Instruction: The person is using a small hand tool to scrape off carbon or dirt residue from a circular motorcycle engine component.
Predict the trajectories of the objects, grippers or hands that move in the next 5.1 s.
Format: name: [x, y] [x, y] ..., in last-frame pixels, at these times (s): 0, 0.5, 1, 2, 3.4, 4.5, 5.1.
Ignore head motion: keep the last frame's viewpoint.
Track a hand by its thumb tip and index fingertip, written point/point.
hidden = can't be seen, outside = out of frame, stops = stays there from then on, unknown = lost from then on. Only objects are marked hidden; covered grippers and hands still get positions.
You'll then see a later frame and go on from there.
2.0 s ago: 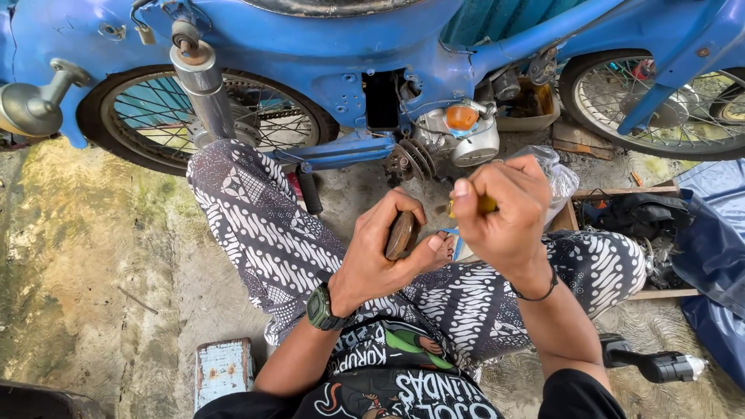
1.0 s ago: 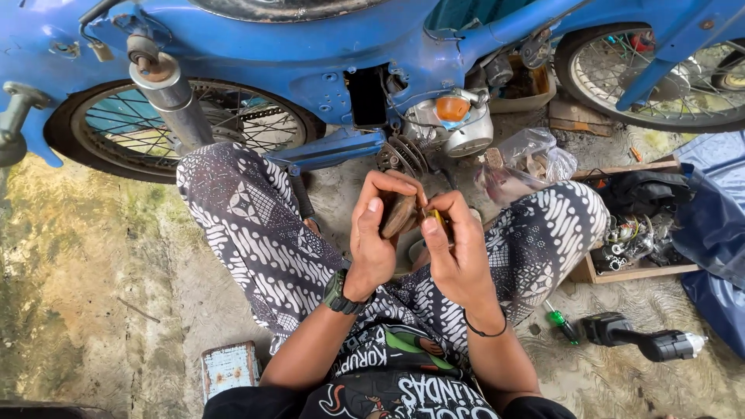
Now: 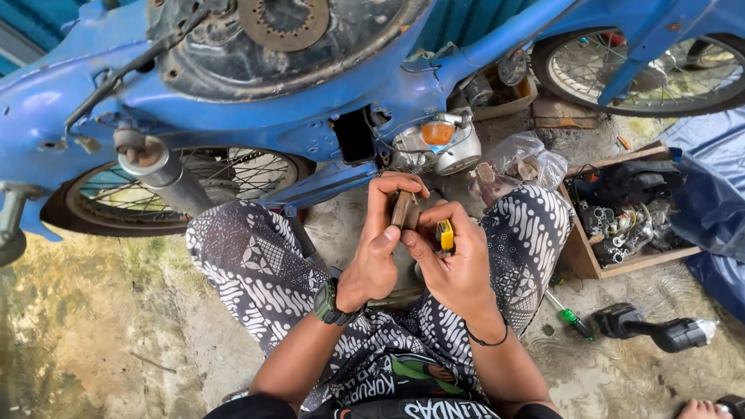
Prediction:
round brown metal piston: [405, 211] [410, 216] [397, 247] [402, 271] [397, 301] [406, 320] [404, 325]
yellow utility knife: [445, 235] [456, 238] [471, 257] [458, 289] [480, 321] [508, 318] [516, 329]
left hand: [392, 219]/[418, 184] [402, 209]/[426, 197] [376, 225]/[392, 220] [381, 262]/[402, 238] [370, 284]/[383, 270] [389, 309]/[399, 292] [385, 315]/[396, 300]
right hand: [403, 232]/[415, 226] [417, 240]/[426, 233] [457, 266]/[446, 214] [436, 298]/[440, 265] [421, 318]/[426, 305] [434, 304]/[442, 308] [427, 315]/[438, 329]

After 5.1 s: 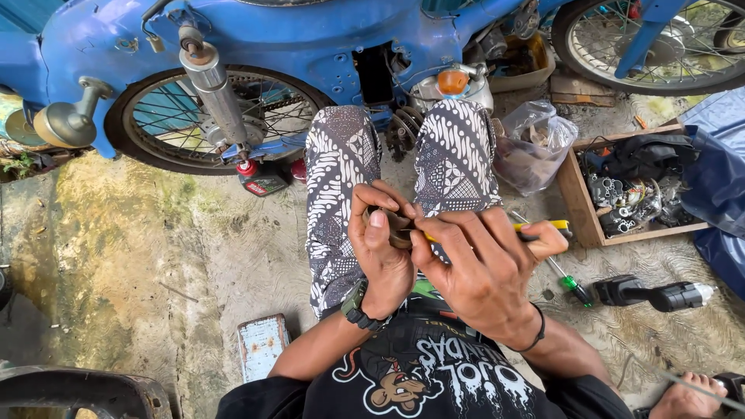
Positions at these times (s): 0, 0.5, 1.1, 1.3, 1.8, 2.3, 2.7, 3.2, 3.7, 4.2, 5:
yellow utility knife: [501, 230] [515, 229] [520, 228] [520, 223] [517, 226] [508, 225] [475, 239] [477, 226] [472, 242] [471, 248] [467, 249]
left hand: [380, 212]/[393, 210] [385, 217]/[398, 212] [388, 221]/[400, 217] [389, 220]/[401, 214] [388, 226]/[400, 220] [431, 252]/[414, 206] [435, 241]/[413, 210] [428, 242]/[407, 210] [434, 248]/[405, 212] stops
right hand: [420, 224]/[428, 232] [430, 220]/[442, 238] [431, 213]/[443, 231] [437, 216]/[447, 226] [434, 220]/[445, 237] [440, 218]/[451, 216] [443, 233]/[447, 219] [452, 238]/[446, 191] [452, 249]/[431, 205] [443, 256]/[427, 210] [443, 254]/[424, 208]

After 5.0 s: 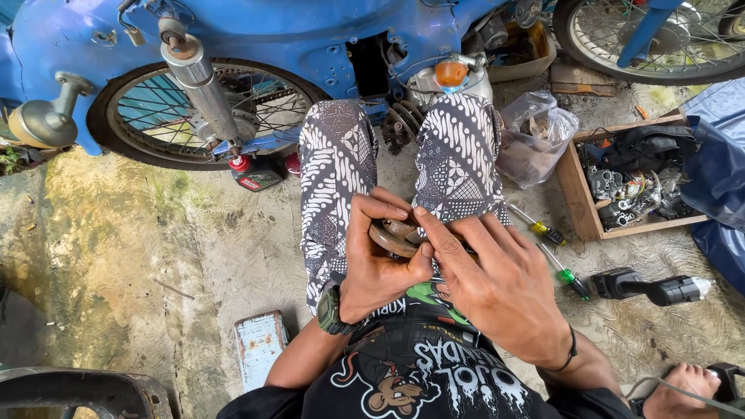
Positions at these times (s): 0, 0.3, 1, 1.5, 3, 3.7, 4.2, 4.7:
left hand: [433, 245]/[399, 214] [427, 245]/[394, 215] [427, 240]/[396, 212] [428, 240]/[396, 213] [431, 238]/[402, 207] [432, 239]/[403, 207] [427, 238]/[398, 204] [421, 236]/[393, 201]

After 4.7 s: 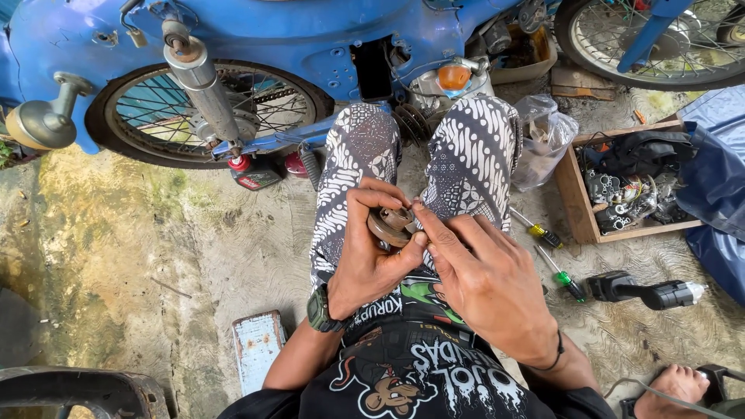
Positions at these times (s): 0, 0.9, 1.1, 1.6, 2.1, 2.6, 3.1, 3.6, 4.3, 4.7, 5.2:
round brown metal piston: [390, 226] [389, 212] [396, 203] [400, 174] [404, 170] [403, 169] [416, 197] [429, 232] [427, 247] [426, 244] [427, 226]
yellow utility knife: hidden [446, 236] [454, 231] [448, 193] [455, 181] [455, 187] [475, 213] [505, 253] [529, 270] [528, 273] [533, 246]
left hand: [422, 237]/[395, 202] [419, 221]/[403, 194] [392, 194]/[405, 183] [422, 194]/[403, 142] [421, 186]/[408, 141] [430, 173]/[407, 146] [444, 200]/[422, 168] [476, 243]/[438, 198] [473, 262]/[441, 217] [476, 266]/[443, 212] [471, 238]/[444, 194]
right hand: [436, 251]/[416, 204] [440, 241]/[427, 211] [446, 231]/[443, 210] [457, 184]/[443, 189] [454, 177]/[452, 167] [440, 182]/[440, 166] [443, 209]/[454, 190] [468, 242]/[484, 221] [471, 255]/[478, 244] [463, 259]/[472, 247] [477, 235]/[479, 222]

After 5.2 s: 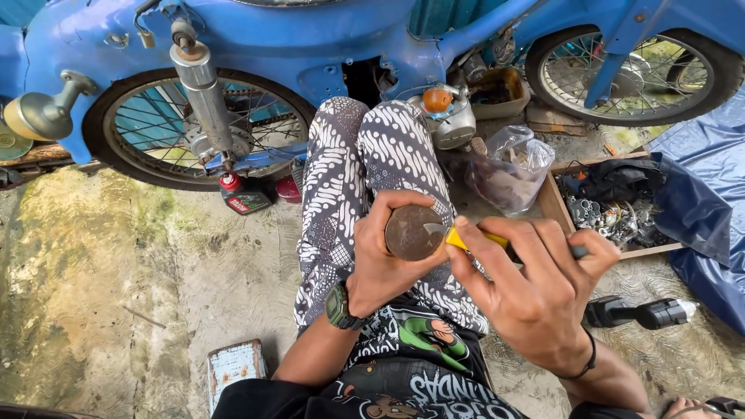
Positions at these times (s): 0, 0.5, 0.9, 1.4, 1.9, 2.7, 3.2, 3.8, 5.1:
yellow utility knife: [505, 244] [491, 232] [497, 226] [489, 240] [496, 240] [494, 239] [493, 236] stops
left hand: [453, 244]/[428, 203] [447, 232]/[421, 190] [443, 233]/[419, 196] [449, 252]/[423, 205] [451, 256]/[427, 218] [446, 250]/[422, 203] [440, 239]/[418, 199] stops
right hand: [457, 238]/[458, 224] [444, 235]/[447, 218] [450, 228]/[455, 209] [439, 246]/[446, 228] [450, 244]/[455, 224] [444, 232]/[449, 220] [451, 232]/[452, 227] [440, 232]/[450, 222] [443, 226]/[451, 219]

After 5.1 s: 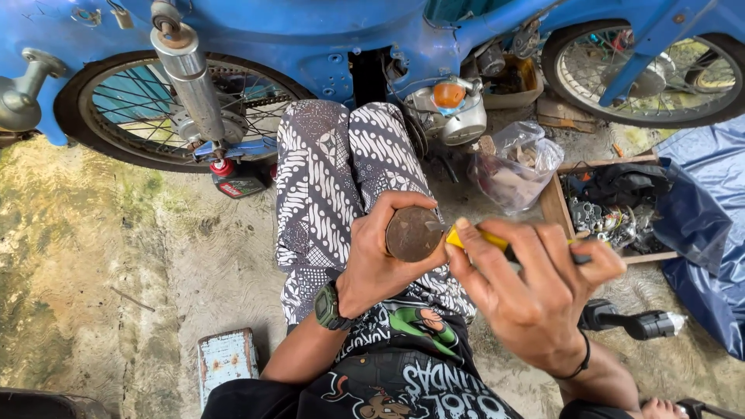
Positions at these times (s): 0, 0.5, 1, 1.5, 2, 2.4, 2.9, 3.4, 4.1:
round brown metal piston: [413, 234] [412, 232] [410, 231] [406, 229] [406, 229] [406, 231] [404, 230] stops
left hand: [447, 246]/[428, 202] [450, 250]/[428, 200] [446, 246]/[425, 199] [438, 240]/[418, 196] [435, 244]/[419, 197] [441, 240]/[417, 197] [442, 241]/[416, 196] [439, 241]/[415, 195] [437, 233]/[408, 195]
right hand: [454, 233]/[465, 227] [446, 239]/[455, 230] [454, 247]/[458, 240] [451, 251]/[452, 243] [446, 246]/[446, 238] [454, 229]/[462, 233] [450, 234]/[460, 236] [454, 240]/[459, 243] [448, 242]/[453, 245]

